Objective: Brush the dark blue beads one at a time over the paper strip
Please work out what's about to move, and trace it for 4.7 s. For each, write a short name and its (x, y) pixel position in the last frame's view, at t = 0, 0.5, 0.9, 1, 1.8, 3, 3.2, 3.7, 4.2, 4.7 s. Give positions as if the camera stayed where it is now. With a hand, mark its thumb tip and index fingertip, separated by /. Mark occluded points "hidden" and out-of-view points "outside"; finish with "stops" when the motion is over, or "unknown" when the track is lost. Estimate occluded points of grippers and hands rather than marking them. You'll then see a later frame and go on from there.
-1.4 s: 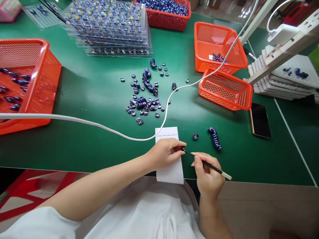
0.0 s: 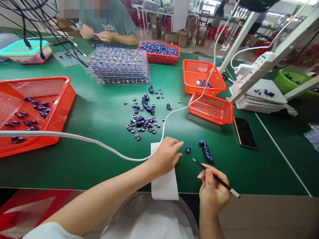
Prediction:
thin black brush tool with pale end: (216, 178) (217, 179) (214, 175) (206, 174) (195, 171) (207, 172) (209, 172) (207, 172) (207, 172) (203, 175)
dark blue bead: (188, 149) (180, 152) (174, 154) (166, 155) (168, 165) (170, 160) (177, 159) stops
left hand: (178, 152)/(182, 143) (187, 155)/(185, 157) (175, 156)/(174, 156) (168, 157)/(167, 157) (170, 166)/(167, 167) (173, 163)/(170, 161) (181, 165)/(175, 161) (181, 163)/(178, 161) stops
right hand: (207, 170)/(208, 170) (209, 171)/(210, 172) (205, 169)/(205, 168) (196, 169)/(196, 168) (185, 168)/(185, 169) (199, 167)/(200, 169) (202, 165)/(202, 168) (201, 166)/(202, 168) (200, 165)/(201, 168) (194, 168)/(195, 167)

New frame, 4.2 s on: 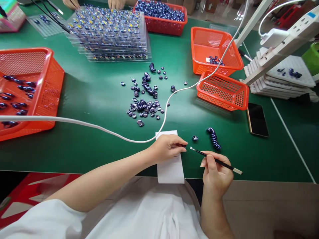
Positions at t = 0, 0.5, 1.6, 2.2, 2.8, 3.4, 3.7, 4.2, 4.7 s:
thin black brush tool with pale end: (216, 161) (211, 163) (208, 164) (208, 166) (208, 163) (214, 165) (223, 168) (225, 170) (208, 162)
dark blue bead: (184, 145) (184, 147) (184, 148) (183, 147) (184, 148) (168, 126) hidden hidden hidden
dark blue bead: (195, 139) (195, 139) (195, 139) (195, 139) (195, 139) (195, 139) (195, 139) (185, 144) (172, 151)
left hand: (185, 149)/(187, 146) (185, 151)/(186, 147) (184, 151)/(185, 148) (184, 150)/(186, 148) (184, 151)/(186, 148) (168, 129)/(171, 125) (183, 135)/(187, 129) (194, 141)/(193, 143) (175, 154)/(179, 150)
right hand: (209, 154)/(210, 156) (202, 156)/(202, 155) (197, 157)/(198, 155) (197, 159)/(200, 156) (197, 156)/(197, 155) (205, 158)/(205, 156) (215, 161)/(216, 162) (218, 162)/(218, 162) (199, 156)/(198, 156)

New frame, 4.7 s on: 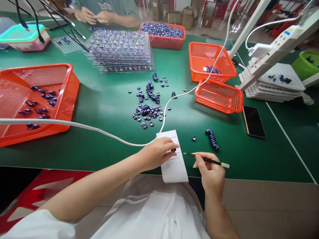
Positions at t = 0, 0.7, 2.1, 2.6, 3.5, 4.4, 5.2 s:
thin black brush tool with pale end: (207, 160) (200, 156) (209, 158) (206, 161) (203, 161) (201, 161) (204, 160)
dark blue bead: (173, 150) (171, 154) (175, 153) (180, 150) (180, 150) (179, 150) (179, 147)
left hand: (176, 153)/(179, 149) (168, 159)/(177, 158) (178, 158)/(177, 153) (184, 154)/(180, 150) (184, 153)/(180, 149) (182, 151)/(180, 149) (180, 148)/(179, 145)
right hand: (198, 155)/(197, 154) (191, 153)/(191, 155) (201, 153)/(202, 154) (197, 156)/(197, 156) (193, 156)/(194, 155) (192, 157)/(192, 155) (196, 156)/(196, 155)

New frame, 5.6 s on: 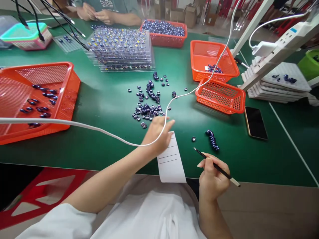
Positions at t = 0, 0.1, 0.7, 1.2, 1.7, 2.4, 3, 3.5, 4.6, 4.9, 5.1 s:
thin black brush tool with pale end: (216, 167) (218, 168) (215, 164) (199, 160) (199, 161) (199, 160) (197, 160) (201, 161) (211, 160) stops
dark blue bead: (193, 139) (193, 139) hidden hidden hidden hidden hidden hidden (183, 149) stops
left hand: (171, 131)/(174, 122) (185, 140)/(188, 134) (187, 140)/(185, 140) (169, 167)/(170, 168) (168, 168)/(167, 170) (168, 167)/(168, 169) (167, 170)/(169, 170) (168, 169)/(170, 169) (183, 151)/(186, 150) stops
right hand: (208, 159)/(210, 160) (211, 160)/(212, 161) (208, 157)/(209, 158) (189, 156)/(189, 158) (189, 157)/(189, 159) (189, 157)/(189, 158) (188, 157)/(189, 159) (191, 157)/(191, 158) (203, 154)/(204, 157) (202, 154)/(203, 156) (205, 156)/(206, 158)

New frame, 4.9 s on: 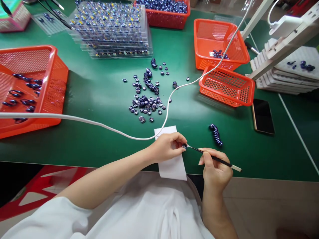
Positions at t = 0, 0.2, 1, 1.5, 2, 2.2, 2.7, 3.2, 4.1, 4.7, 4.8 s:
thin black brush tool with pale end: (215, 158) (216, 158) (205, 155) (214, 159) (211, 159) (211, 159) (209, 160) (208, 163) (208, 160) stops
right hand: (206, 151)/(206, 153) (209, 153)/(210, 155) (202, 152)/(202, 153) (204, 153)/(204, 154) (202, 154)/(202, 153) (201, 154)/(202, 153) (198, 155)/(199, 154) (198, 158)/(200, 154) (198, 155)/(198, 153) stops

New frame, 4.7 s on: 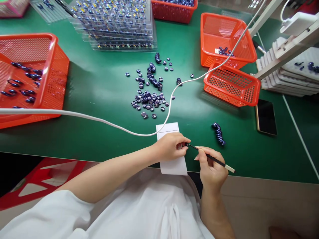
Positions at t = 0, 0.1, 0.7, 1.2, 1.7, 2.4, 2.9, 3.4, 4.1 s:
thin black brush tool with pale end: (210, 157) (210, 157) (239, 166) (236, 137) (227, 152) (228, 156) (204, 155) stops
curved stack of dark blue beads: (219, 134) (219, 134) (219, 134) (212, 132) (198, 129) (199, 127) (197, 130) stops
left hand: (185, 147)/(191, 144) (186, 147)/(191, 143) (149, 106)/(148, 94) (199, 144)/(208, 133) (192, 144)/(201, 139) (195, 139)/(198, 141) (167, 149)/(175, 150) (169, 151)/(176, 152) (169, 150)/(175, 151)
right hand: (200, 152)/(201, 150) (201, 152)/(201, 150) (233, 157)/(232, 156) (234, 130)/(229, 131) (226, 148)/(222, 147) (227, 152)/(224, 152) (194, 152)/(193, 151) stops

